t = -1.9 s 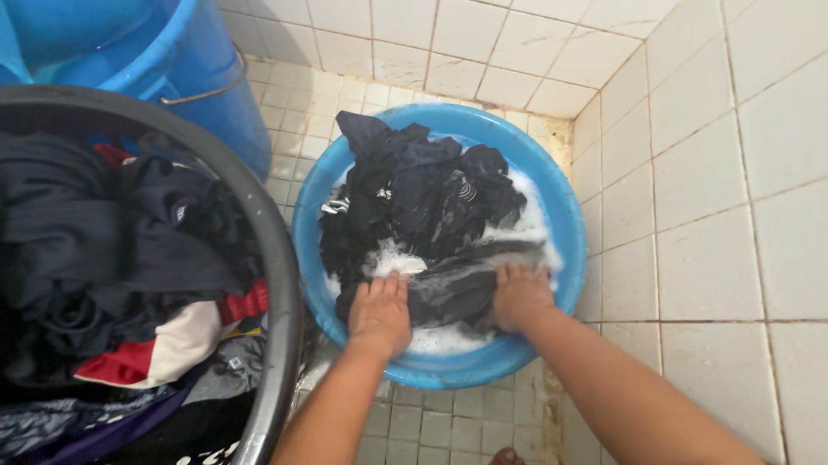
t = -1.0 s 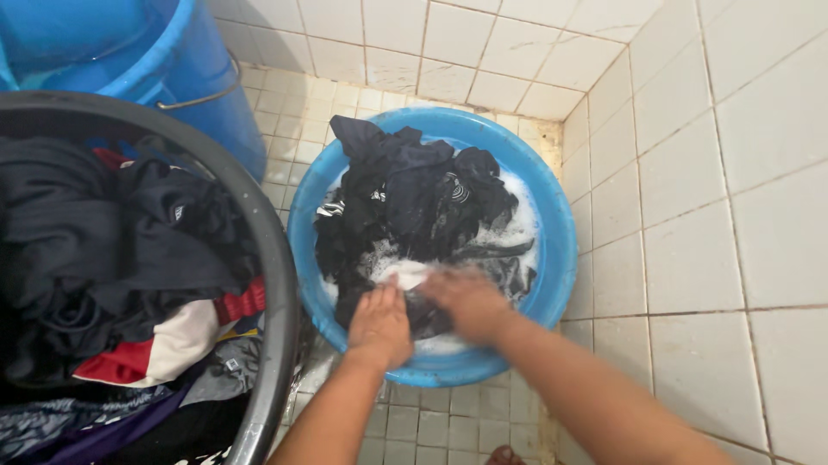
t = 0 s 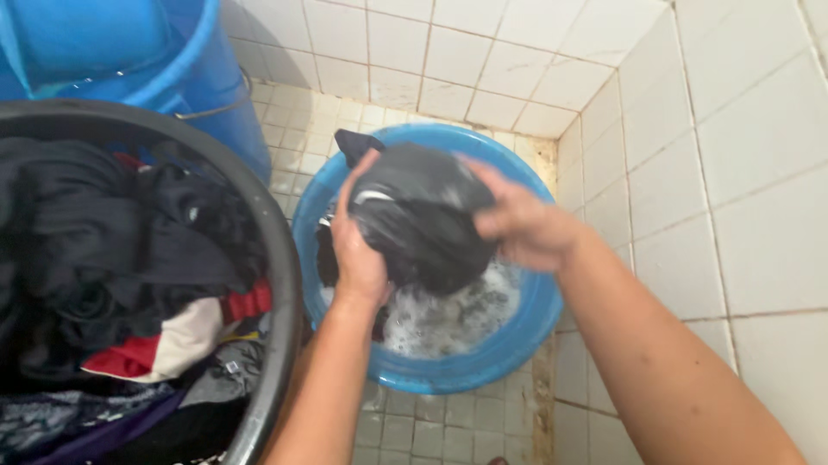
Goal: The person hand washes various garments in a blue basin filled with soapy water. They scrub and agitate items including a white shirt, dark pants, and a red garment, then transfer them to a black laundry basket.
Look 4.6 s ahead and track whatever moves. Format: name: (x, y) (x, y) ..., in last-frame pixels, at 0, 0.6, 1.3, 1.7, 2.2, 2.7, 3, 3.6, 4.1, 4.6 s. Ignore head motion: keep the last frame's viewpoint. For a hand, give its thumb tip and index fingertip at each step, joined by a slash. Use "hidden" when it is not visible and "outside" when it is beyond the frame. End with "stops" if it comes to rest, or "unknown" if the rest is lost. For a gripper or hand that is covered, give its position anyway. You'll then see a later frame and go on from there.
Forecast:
dark gray garment with white band: (420, 217) (446, 249) (456, 289) (457, 239) (457, 163) (435, 85) (58, 115) (86, 259) stops
plain black garment: (357, 145) (357, 145) (357, 145) (357, 145) (357, 145) hidden hidden hidden (414, 201) (417, 190)
left hand: (385, 192)/(381, 152) (419, 257)/(400, 227) (440, 316)/(439, 273) (436, 261)/(424, 218) (498, 189)/(427, 131) (387, 88)/(341, 30) outside (405, 260)/(395, 228) (439, 327)/(412, 284) (436, 262)/(428, 252)
right hand: (471, 220)/(438, 165) (478, 286)/(469, 224) (463, 300)/(466, 251) (479, 247)/(454, 207) (450, 231)/(444, 160) (368, 146)/(350, 93) outside/(49, 139) (422, 231)/(435, 216) (449, 298)/(441, 295) (555, 105)/(530, 130)

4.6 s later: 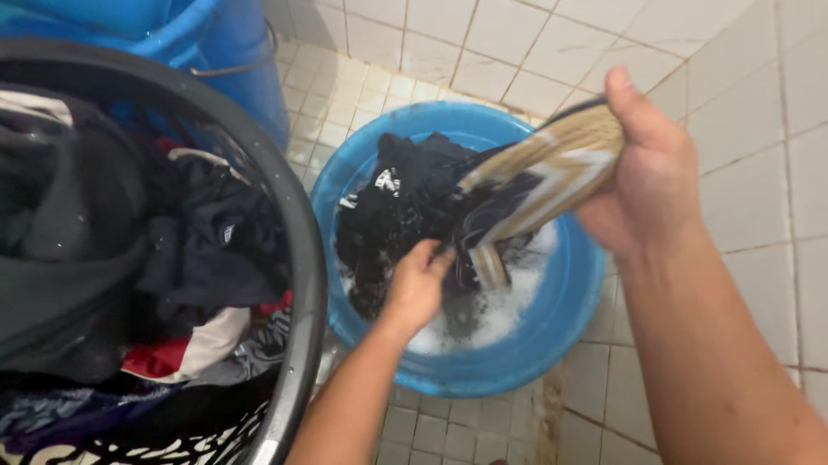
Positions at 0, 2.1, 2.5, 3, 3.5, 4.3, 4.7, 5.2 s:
plain black garment: (433, 181) (497, 260) (478, 296) (472, 314) (447, 319) (440, 318) (446, 323) (477, 237)
navy and tan patterned garment: (530, 187) (440, 238) stops
left hand: (449, 262)/(441, 249) (494, 248)/(471, 230) (463, 289)/(467, 263) (464, 327)/(459, 291) (418, 326)/(422, 307) (415, 327)/(413, 302) (414, 328)/(412, 306) (456, 311)/(433, 263)
right hand: (614, 105)/(580, 132) (503, 245)/(504, 238) (476, 305)/(478, 267) (477, 323)/(465, 285) (485, 328)/(473, 300) (470, 332)/(459, 300) (474, 326)/(463, 310) (531, 201)/(511, 196)

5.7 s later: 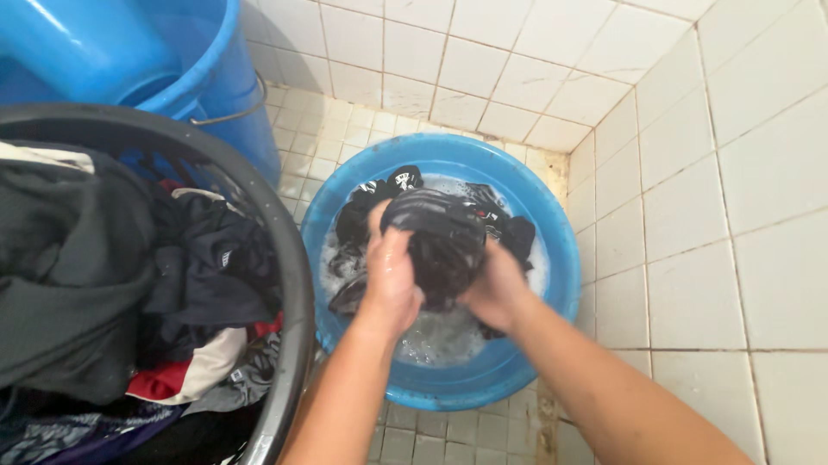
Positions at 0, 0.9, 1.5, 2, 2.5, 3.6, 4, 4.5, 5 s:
plain black garment: (437, 245) (436, 328) (454, 323) (441, 243) (451, 249) (436, 325) (455, 308) (491, 116) (461, 155)
left hand: (407, 218)/(412, 199) (413, 336)/(420, 311) (418, 354)/(416, 314) (447, 291)/(432, 261) (424, 230)/(426, 205) (422, 336)/(416, 305) (442, 353)/(414, 301) (414, 72)/(471, 40) (510, 134)/(455, 52)
right hand: (487, 219)/(451, 224) (457, 342)/(449, 311) (451, 323)/(443, 306) (486, 193)/(456, 206) (483, 218)/(468, 201) (474, 327)/(465, 308) (474, 282)/(461, 270) (624, 89)/(550, 77) (443, 210)/(420, 174)

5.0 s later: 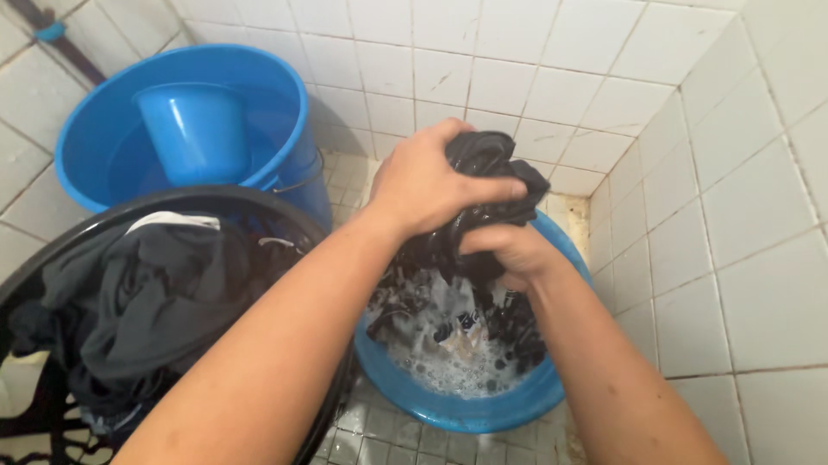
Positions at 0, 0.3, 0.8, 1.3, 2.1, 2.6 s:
plain black garment: (481, 200) (468, 185) (242, 275) (252, 281) stops
black shirt with round white logo: (515, 323) (515, 323) (515, 323) (513, 278) (540, 232) (497, 279)
left hand: (503, 185)/(466, 135) (468, 166)/(446, 145) (288, 216)/(236, 160) (430, 225)/(415, 195) (509, 277)/(505, 266) (441, 289)/(436, 285)
right hand: (468, 240)/(452, 216) (441, 239)/(441, 198) (367, 254)/(372, 210) (513, 332)/(533, 296) (554, 186)/(541, 164) (575, 234)/(577, 230)

